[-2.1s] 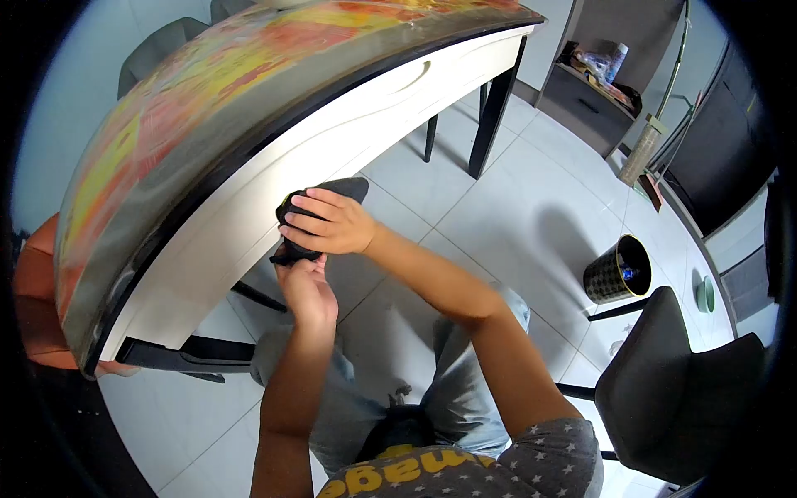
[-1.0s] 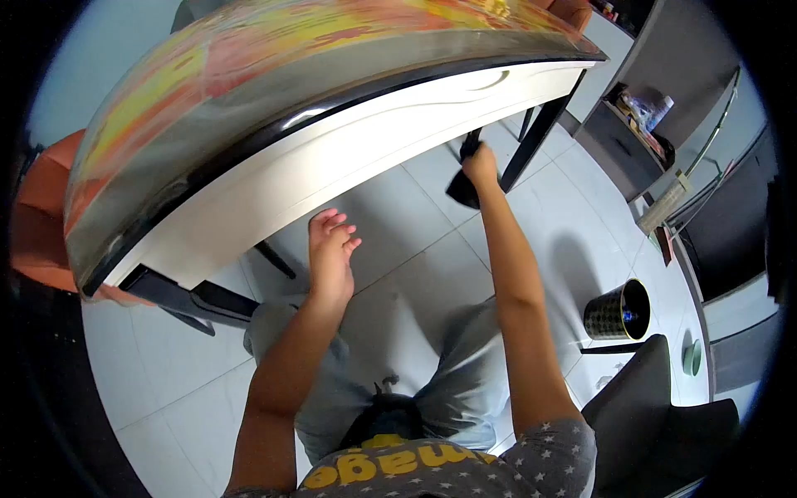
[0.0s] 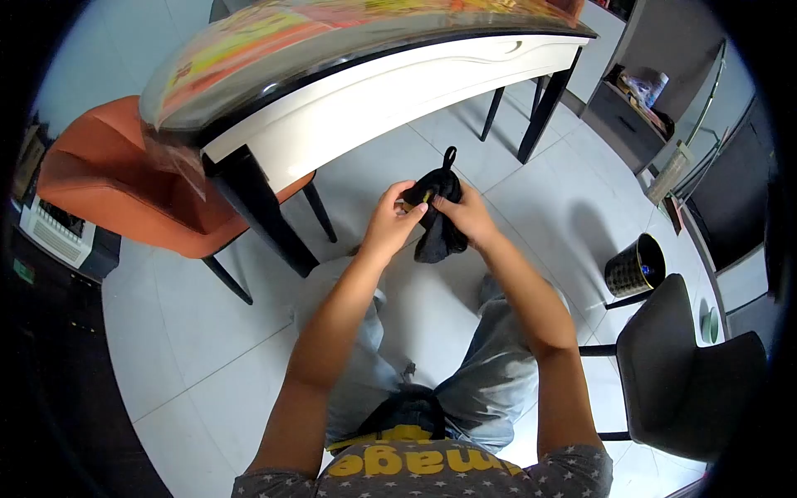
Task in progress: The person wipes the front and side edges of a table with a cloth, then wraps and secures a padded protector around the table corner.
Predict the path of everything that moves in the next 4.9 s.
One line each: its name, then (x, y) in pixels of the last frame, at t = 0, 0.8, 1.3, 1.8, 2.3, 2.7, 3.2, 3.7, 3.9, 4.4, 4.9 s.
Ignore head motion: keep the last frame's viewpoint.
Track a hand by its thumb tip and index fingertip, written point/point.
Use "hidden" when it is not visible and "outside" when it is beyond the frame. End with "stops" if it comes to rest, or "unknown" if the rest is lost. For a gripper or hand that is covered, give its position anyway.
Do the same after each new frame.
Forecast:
dark gray and yellow cleaning cloth: (437, 214) (436, 217) (420, 217) (326, 215) (292, 208) (292, 211) (331, 185) (361, 195) (394, 218) (428, 240) (396, 230)
left hand: (425, 207)/(416, 185) (427, 196)/(424, 180) (399, 212)/(397, 194) (319, 211)/(305, 201) (287, 209)/(274, 202) (295, 212)/(280, 209) (326, 190)/(313, 185) (341, 205)/(340, 191) (372, 210)/(375, 196) (398, 232)/(400, 220) (379, 228)/(375, 219)
right hand: (432, 201)/(431, 187) (453, 222)/(442, 175) (431, 190)/(428, 177) (345, 201)/(341, 188) (296, 180)/(295, 173) (298, 191)/(290, 181) (338, 164)/(339, 159) (370, 179)/(373, 168) (396, 184)/(398, 174) (424, 217)/(420, 199) (412, 215)/(407, 200)

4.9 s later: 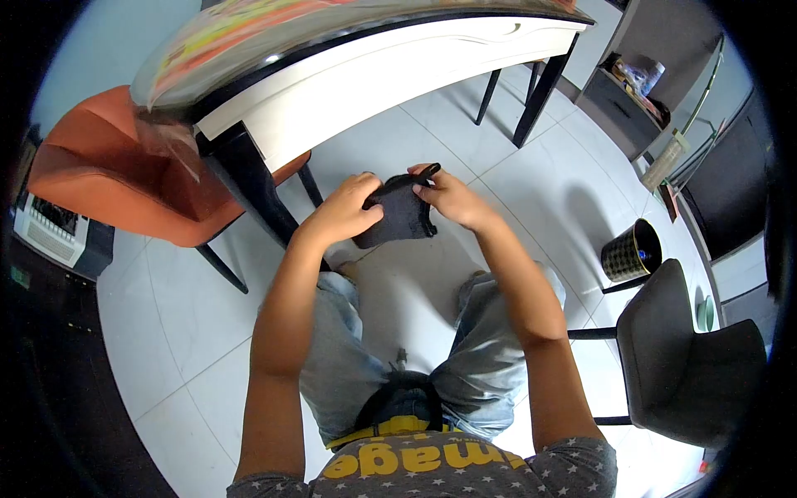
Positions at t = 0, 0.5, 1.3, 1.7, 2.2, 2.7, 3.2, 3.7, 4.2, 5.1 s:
dark gray and yellow cleaning cloth: (397, 209) (383, 197) (324, 140) (271, 117) (380, 92) (310, 129) (451, 66) (365, 108) (445, 68) (479, 66)
left hand: (380, 207)/(375, 198) (379, 190)/(369, 175) (244, 194)/(237, 184) (232, 203)/(210, 187) (252, 198)/(238, 179) (250, 190)/(228, 176) (291, 188)/(281, 167) (332, 159)/(332, 141) (380, 141)/(386, 124) (440, 115)/(450, 109)
right hand: (413, 194)/(407, 179) (396, 181)/(392, 174) (303, 163)/(300, 147) (254, 153)/(229, 151) (387, 104)/(383, 69) (292, 142)/(277, 134) (455, 77)/(469, 51) (336, 126)/(321, 115) (437, 74)/(441, 46) (465, 68)/(465, 54)

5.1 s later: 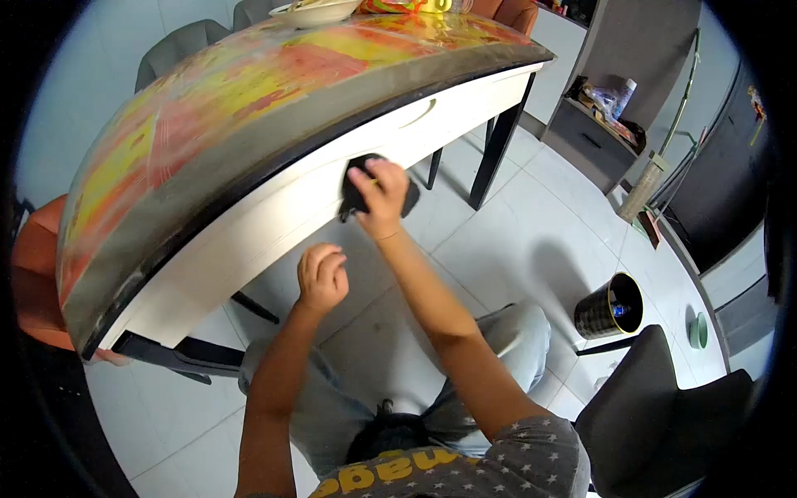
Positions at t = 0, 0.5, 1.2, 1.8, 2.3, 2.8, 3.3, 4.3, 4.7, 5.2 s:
dark gray and yellow cleaning cloth: (372, 187) (428, 151) (503, 106) (485, 111) (520, 89) (493, 143) (531, 80) (511, 85) (436, 145) (439, 117)
left hand: (330, 260)/(337, 255) (382, 203)/(396, 193) (440, 164)/(452, 154) (479, 151)/(491, 138) (474, 166)/(483, 153) (469, 179)/(478, 164) (425, 176)/(435, 163) (419, 194)/(428, 181) (405, 231)/(412, 218) (291, 282)/(295, 265)
right hand: (355, 190)/(349, 177) (421, 151)/(426, 131) (505, 110)/(512, 92) (474, 116)/(482, 95) (524, 85)/(532, 77) (500, 130)/(503, 125) (541, 73)/(544, 65) (515, 84)/(527, 67) (430, 154)/(432, 117) (446, 122)/(465, 90)

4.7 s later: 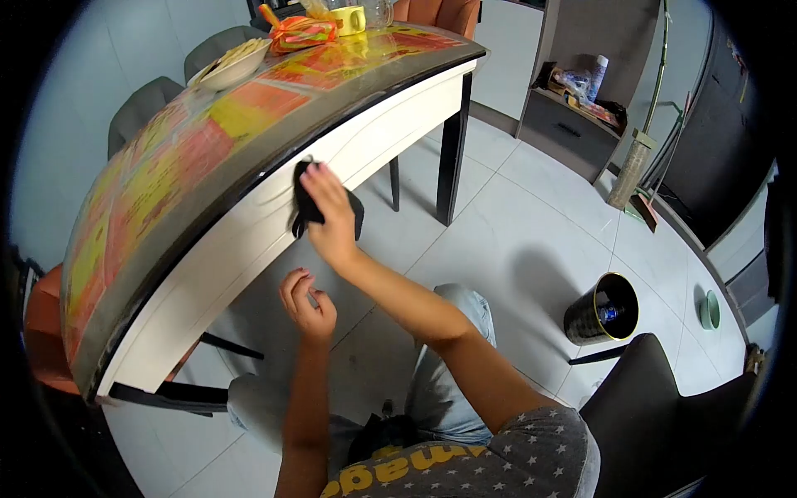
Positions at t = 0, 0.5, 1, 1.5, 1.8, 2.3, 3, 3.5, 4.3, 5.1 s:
dark gray and yellow cleaning cloth: (319, 203) (319, 172) (185, 316) (190, 308) (251, 238) (152, 347) (134, 407) (215, 406) (437, 335) (483, 183)
left hand: (310, 289)/(310, 278) (219, 343)/(213, 332) (189, 369)/(185, 360) (180, 373)/(176, 370) (191, 369)/(192, 362) (173, 393)/(173, 388) (144, 437)/(141, 437) (149, 438)/(147, 437) (410, 321)/(408, 283) (475, 176)/(477, 172)
right hand: (321, 210)/(304, 177) (328, 174)/(338, 136) (209, 323)/(175, 295) (208, 301)/(177, 275) (256, 245)/(252, 204) (155, 341)/(139, 317) (136, 410)/(107, 405) (210, 424)/(197, 421) (449, 329)/(454, 296) (491, 172)/(490, 168)

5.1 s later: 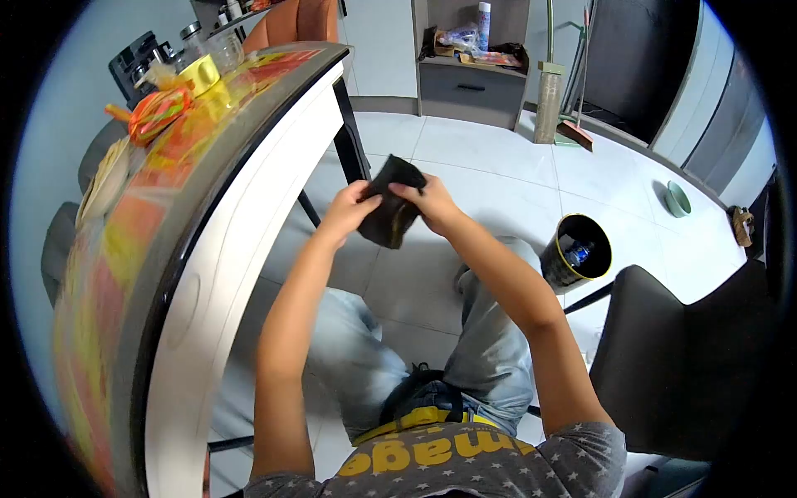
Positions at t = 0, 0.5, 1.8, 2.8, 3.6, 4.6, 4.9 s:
dark gray and yellow cleaning cloth: (391, 203) (368, 95) (365, 161) (367, 144) (354, 163) (353, 144) (359, 188)
left hand: (379, 198)/(381, 191) (340, 148)/(333, 148) (320, 138)/(318, 137) (316, 149)/(316, 149) (331, 161)/(326, 158) (326, 137)/(321, 139) (340, 184)/(338, 185)
right hand: (393, 190)/(393, 182) (376, 108)/(369, 79) (358, 176)/(347, 156) (361, 156)/(355, 142) (359, 150)/(373, 141) (349, 146)/(360, 137) (360, 190)/(368, 179)

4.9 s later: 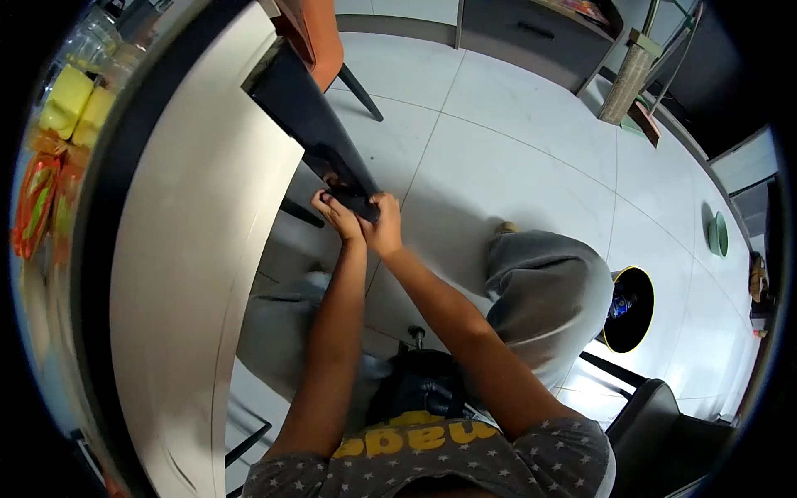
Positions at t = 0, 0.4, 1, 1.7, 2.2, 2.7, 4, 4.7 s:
dark gray and yellow cleaning cloth: (356, 205) (372, 217) (374, 219) (356, 143) (318, 108) (368, 186) (370, 192) (371, 171)
left hand: (325, 195)/(324, 191) (353, 215)/(355, 215) (347, 218)/(354, 214) (365, 181)/(346, 179) (308, 190)/(294, 182) (301, 195)/(304, 175) (326, 192)/(303, 177) (307, 208)/(297, 196)
right hand: (356, 214)/(370, 200) (374, 226)/(382, 214) (376, 225)/(384, 213) (368, 134)/(382, 103) (315, 100)/(319, 60) (373, 173)/(361, 163) (387, 180)/(376, 170) (344, 158)/(344, 164)

